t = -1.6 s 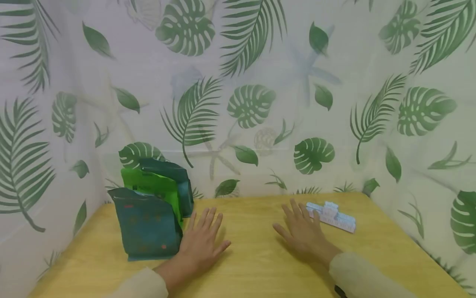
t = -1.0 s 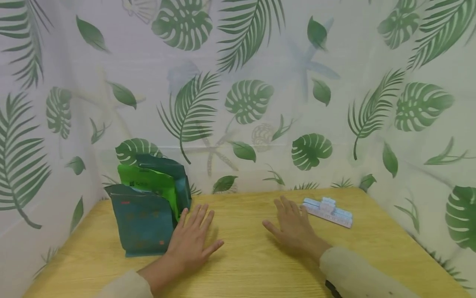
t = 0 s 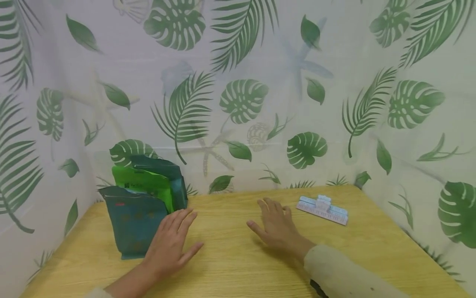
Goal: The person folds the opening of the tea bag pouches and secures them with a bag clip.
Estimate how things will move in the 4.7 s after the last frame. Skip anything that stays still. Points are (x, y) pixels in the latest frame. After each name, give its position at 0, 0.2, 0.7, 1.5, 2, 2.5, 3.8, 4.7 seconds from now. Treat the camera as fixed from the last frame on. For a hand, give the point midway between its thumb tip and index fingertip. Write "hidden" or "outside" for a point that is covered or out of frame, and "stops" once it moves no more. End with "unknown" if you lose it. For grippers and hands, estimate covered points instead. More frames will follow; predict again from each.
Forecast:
left hand: (211, 220) (206, 217) (192, 217) (176, 219) (167, 219) (160, 220) (135, 221) (143, 214)
right hand: (259, 205) (257, 206) (250, 206) (238, 208) (231, 211) (224, 214) (200, 220) (185, 226)

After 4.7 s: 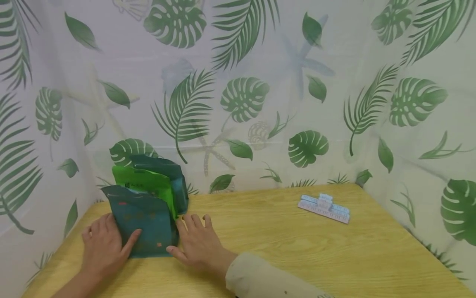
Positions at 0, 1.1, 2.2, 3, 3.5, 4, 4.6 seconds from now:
dark teal tea pouch: (143, 222) (152, 223) (165, 221) (176, 220) (183, 220) (190, 219) (202, 215)
left hand: (144, 214) (154, 216) (165, 215) (175, 214) (181, 214) (186, 213) (197, 212)
right hand: (186, 226) (195, 229) (206, 229) (216, 227) (222, 227) (228, 226) (236, 224)

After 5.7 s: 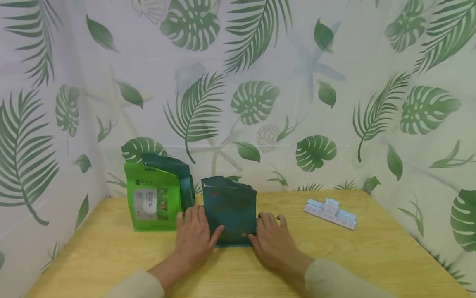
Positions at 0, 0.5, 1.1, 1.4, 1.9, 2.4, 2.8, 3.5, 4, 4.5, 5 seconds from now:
left hand: (222, 210) (220, 196) (228, 171) (242, 165) (243, 175) (243, 179) (242, 183) stops
right hand: (260, 222) (269, 212) (262, 187) (260, 186) (259, 188) (258, 184) (254, 191) (282, 183) (312, 186) (326, 194) (330, 207)

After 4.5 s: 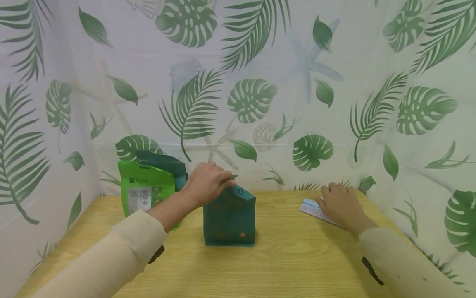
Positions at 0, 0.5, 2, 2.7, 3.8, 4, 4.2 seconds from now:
pink bag clip: (314, 212) (319, 218) (308, 215) (291, 196) (275, 201) (271, 200) (264, 200)
right hand: (322, 194) (326, 206) (310, 201) (298, 188) (284, 190) (280, 189) (275, 192)

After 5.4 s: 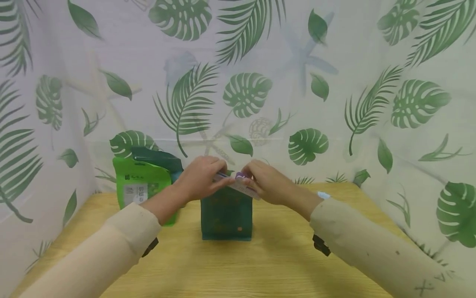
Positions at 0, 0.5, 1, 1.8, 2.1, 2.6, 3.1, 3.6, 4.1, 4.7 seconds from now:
dark teal tea pouch: (226, 209) (225, 206) (226, 207) (226, 207) (225, 207) (226, 206) (228, 202) (231, 197) (234, 193) (235, 187)
pink bag clip: (239, 185) (235, 181) (237, 184) (237, 184) (237, 183) (237, 182) (239, 179) (242, 175) (245, 171) (246, 166)
left hand: (237, 176) (224, 172) (217, 180) (215, 198) (215, 212) (215, 215) (216, 210) (219, 205) (222, 203) (223, 200)
right hand: (249, 177) (250, 180) (256, 193) (257, 211) (258, 217) (256, 216) (257, 214) (260, 211) (262, 205) (262, 199)

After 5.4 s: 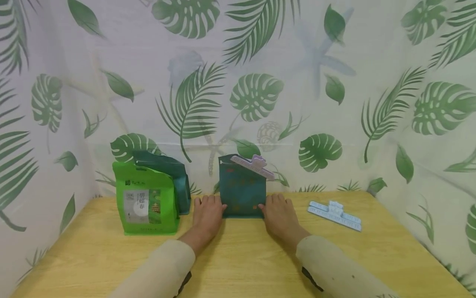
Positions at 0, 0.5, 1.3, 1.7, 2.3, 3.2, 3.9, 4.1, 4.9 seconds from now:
left hand: (231, 200) (232, 197) (232, 195) (230, 206) (220, 217) (184, 224) (146, 216) stops
right hand: (270, 201) (270, 198) (270, 197) (268, 201) (254, 211) (219, 216) (194, 217) (189, 218) (189, 221)

